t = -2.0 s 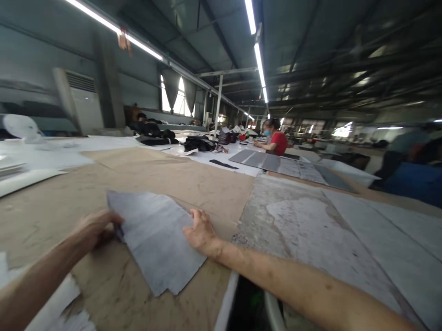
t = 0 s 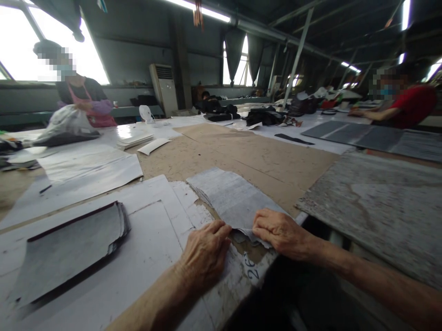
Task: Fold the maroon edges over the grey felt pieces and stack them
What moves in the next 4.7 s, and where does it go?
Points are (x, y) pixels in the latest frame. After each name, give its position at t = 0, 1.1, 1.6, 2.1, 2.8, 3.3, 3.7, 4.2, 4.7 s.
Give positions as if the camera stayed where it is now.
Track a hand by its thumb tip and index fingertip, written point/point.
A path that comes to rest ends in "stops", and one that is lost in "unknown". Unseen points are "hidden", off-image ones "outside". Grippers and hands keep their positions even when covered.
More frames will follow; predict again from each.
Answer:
grey felt piece with maroon backing: (233, 201) hidden hidden outside outside outside outside outside outside

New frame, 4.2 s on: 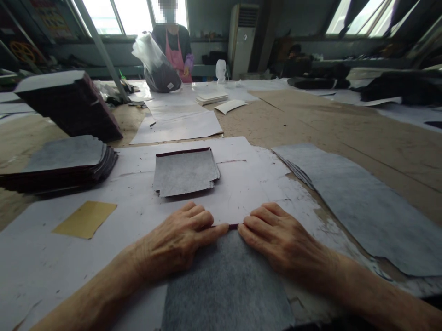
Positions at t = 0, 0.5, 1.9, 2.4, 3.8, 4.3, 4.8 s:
grey felt piece with maroon backing: (228, 285) (226, 287) (240, 281) (241, 284) (206, 290) (200, 289) (199, 288)
left hand: (201, 236)/(228, 232) (190, 225)/(207, 227) (227, 244)/(257, 226) (232, 243)/(251, 226) (176, 242)/(196, 235) (161, 242)/(185, 237) (160, 247)/(177, 245)
right hand: (249, 237)/(240, 233) (250, 239)/(241, 234) (286, 244)/(259, 230) (276, 241)/(252, 227) (229, 243)/(209, 232) (204, 244)/(199, 250) (206, 243)/(184, 233)

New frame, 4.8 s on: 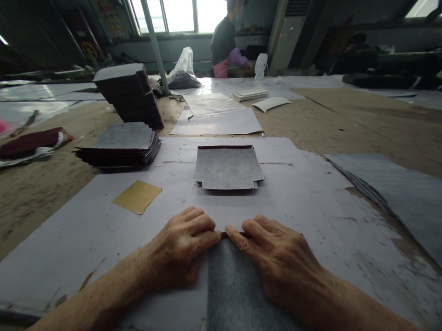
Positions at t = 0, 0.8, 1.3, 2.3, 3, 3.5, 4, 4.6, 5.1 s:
grey felt piece with maroon backing: (249, 294) (251, 290) (259, 303) (250, 226) (229, 167) stops
grey felt piece with maroon backing: (407, 200) (407, 200) (407, 200) (407, 200) (407, 200) (407, 200) (407, 200) hidden outside
left hand: (207, 240)/(224, 242) (206, 290)/(224, 273) (208, 299)/(225, 280) (207, 196)/(203, 207) (210, 146)/(212, 146) unknown
right hand: (253, 248)/(228, 232) (261, 251)/(217, 235) (261, 235)/(232, 227) (308, 204)/(313, 210) (250, 142)/(249, 146) (284, 157)/(283, 158) outside outside unknown

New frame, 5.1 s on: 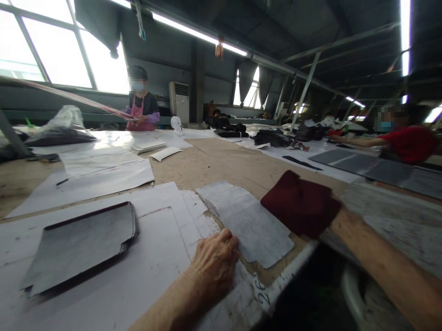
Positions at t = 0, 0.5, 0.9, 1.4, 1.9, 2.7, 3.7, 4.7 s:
grey felt piece with maroon backing: (222, 244) (183, 295) outside outside outside outside outside outside
left hand: (235, 252)/(238, 252) (194, 224)/(207, 245) outside/(101, 324) (89, 317)/(113, 304) (83, 325)/(114, 316) (81, 328)/(113, 315) (86, 325)/(113, 318) outside

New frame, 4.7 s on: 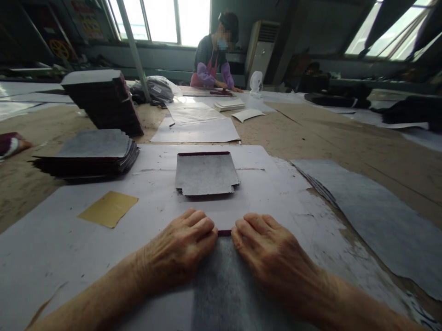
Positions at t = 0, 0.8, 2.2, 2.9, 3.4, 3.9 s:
grey felt piece with maroon backing: (235, 290) (231, 286) (225, 284) (240, 288) (231, 277) (236, 243)
left hand: (208, 240)/(221, 240) (192, 238)/(209, 236) (184, 277)/(193, 262) (185, 270)/(203, 251) (224, 238)/(227, 243) (196, 228)/(196, 238)
right hand: (244, 243)/(230, 240) (231, 247)/(213, 239) (233, 239)/(202, 233) (242, 228)/(236, 225) (246, 238)/(243, 246) (262, 222)/(262, 233)

